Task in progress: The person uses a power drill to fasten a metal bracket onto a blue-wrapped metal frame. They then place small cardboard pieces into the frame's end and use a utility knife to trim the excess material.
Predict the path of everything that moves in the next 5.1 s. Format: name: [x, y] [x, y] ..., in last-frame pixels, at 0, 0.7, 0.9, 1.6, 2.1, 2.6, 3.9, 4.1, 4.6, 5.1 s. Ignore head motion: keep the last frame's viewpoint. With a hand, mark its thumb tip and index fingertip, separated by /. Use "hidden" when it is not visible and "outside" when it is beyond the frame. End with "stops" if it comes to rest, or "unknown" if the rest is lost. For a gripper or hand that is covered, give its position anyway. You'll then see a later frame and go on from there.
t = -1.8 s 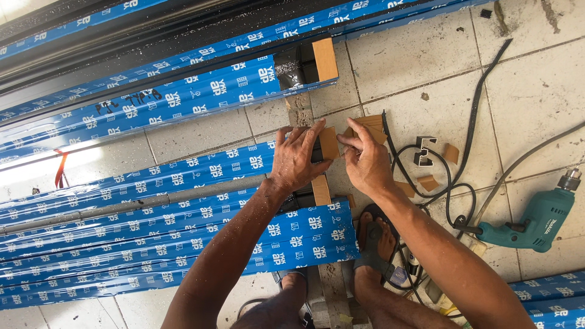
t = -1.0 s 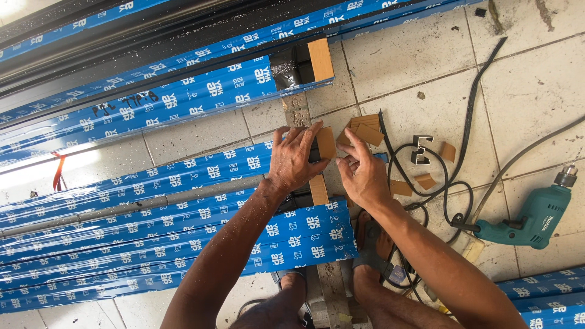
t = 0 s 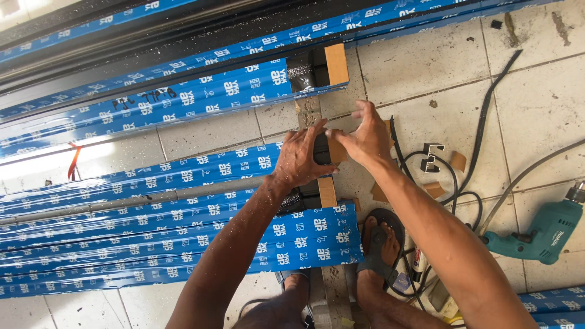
long blue-wrapped metal profile: [166, 177] [158, 177] [172, 154] [182, 146] stops
long blue-wrapped metal profile: [166, 214] [166, 214] [166, 214] [165, 220] [180, 181] stops
long blue-wrapped metal profile: [178, 240] [178, 240] [178, 240] [178, 240] [178, 240] [204, 213] [188, 216] [183, 219] [179, 224] [170, 231]
tan rectangular cardboard piece: [336, 146] [336, 144] [327, 117] [323, 108] stops
tan rectangular cardboard piece: hidden hidden [387, 193] [387, 193] [376, 190] [373, 172] [381, 198] stops
small utility knife blade: hidden hidden hidden hidden hidden hidden [350, 207] [342, 209] [383, 200] [363, 183]
left hand: [334, 169]/[324, 118] [328, 164]/[327, 120] [318, 135]/[323, 100] [261, 209]/[245, 191] [265, 195]/[248, 177] [270, 203]/[254, 187] [289, 214]/[278, 181] [289, 213]/[278, 182] [287, 212]/[277, 183] [292, 217]/[279, 184]
right hand: [337, 131]/[360, 102] [347, 164]/[376, 140] [403, 165]/[415, 153] [379, 149]/[385, 136] [378, 189]/[376, 192] [371, 167]/[372, 167] [352, 214]/[361, 216] [334, 210]/[339, 203] [369, 200]/[376, 195] [352, 186]/[354, 180]

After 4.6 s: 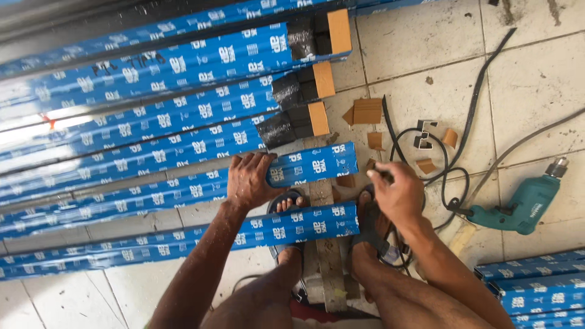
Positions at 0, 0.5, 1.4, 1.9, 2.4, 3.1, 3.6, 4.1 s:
long blue-wrapped metal profile: [178, 190] [174, 195] [182, 191] [181, 189] [177, 190] [189, 189] [199, 188] [207, 181]
small utility knife blade: [381, 174] [364, 155] hidden hidden hidden hidden hidden hidden
left hand: [284, 186]/[276, 156] [290, 190]/[277, 157] [293, 191]/[278, 157] [293, 188]/[277, 155] [292, 188]/[277, 156] [304, 188]/[283, 166] [324, 181]/[322, 150] [317, 186]/[309, 151]
right hand: [368, 174]/[375, 169] [353, 158]/[356, 152] [377, 158]/[376, 146] [353, 158]/[362, 136] [346, 161]/[348, 152] [382, 161]/[387, 153] [385, 178]/[388, 170] [433, 156]/[435, 152]

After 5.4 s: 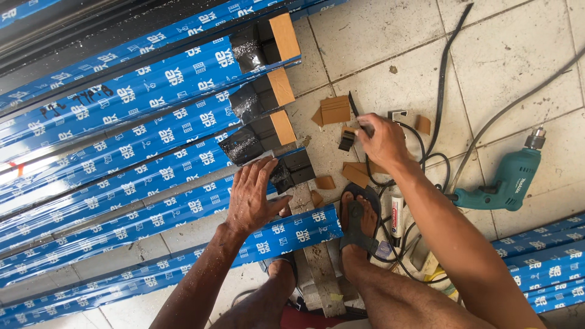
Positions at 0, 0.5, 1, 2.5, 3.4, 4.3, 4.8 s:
long blue-wrapped metal profile: [160, 217] [167, 213] [167, 213] [145, 219] stops
tan rectangular cardboard piece: [356, 175] [353, 170] [373, 152] [303, 163] [318, 181] [323, 182] [332, 189]
left hand: [290, 197]/[276, 162] [289, 196]/[274, 162] [309, 196]/[296, 170] [308, 181]/[295, 147] [331, 199]/[319, 179] [336, 197]/[323, 178] [332, 196]/[330, 192]
right hand: [360, 130]/[358, 121] [351, 172]/[352, 154] [380, 157]/[380, 132] [323, 176]/[321, 162] [337, 193]/[338, 170] [336, 192]/[346, 176] [337, 193]/[347, 177]

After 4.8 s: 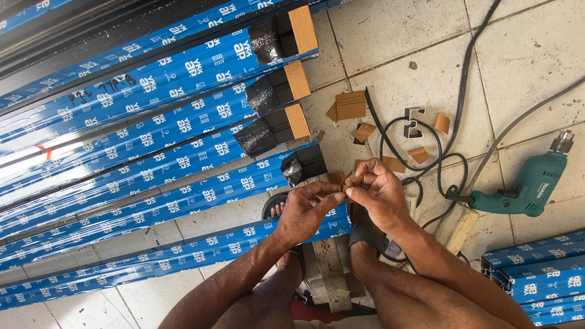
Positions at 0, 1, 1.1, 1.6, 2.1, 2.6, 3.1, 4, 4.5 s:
long blue-wrapped metal profile: [165, 204] [165, 204] [165, 204] [165, 204] [165, 204] [154, 210] [156, 210] stops
tan rectangular cardboard piece: [343, 187] [340, 192] [343, 191] [324, 193] [329, 183] [315, 162] stops
left hand: [343, 194]/[341, 190] [316, 193]/[318, 195] [314, 192]/[315, 196] [318, 193]/[318, 200] [326, 198]/[321, 181] [317, 181]/[306, 144] stops
right hand: [347, 191]/[358, 176] [353, 195]/[358, 172] [361, 189]/[365, 168] [355, 186]/[360, 177] [338, 177]/[347, 157] [326, 157]/[331, 141] [327, 156]/[333, 143] [334, 176]/[331, 151] [340, 183]/[336, 153]

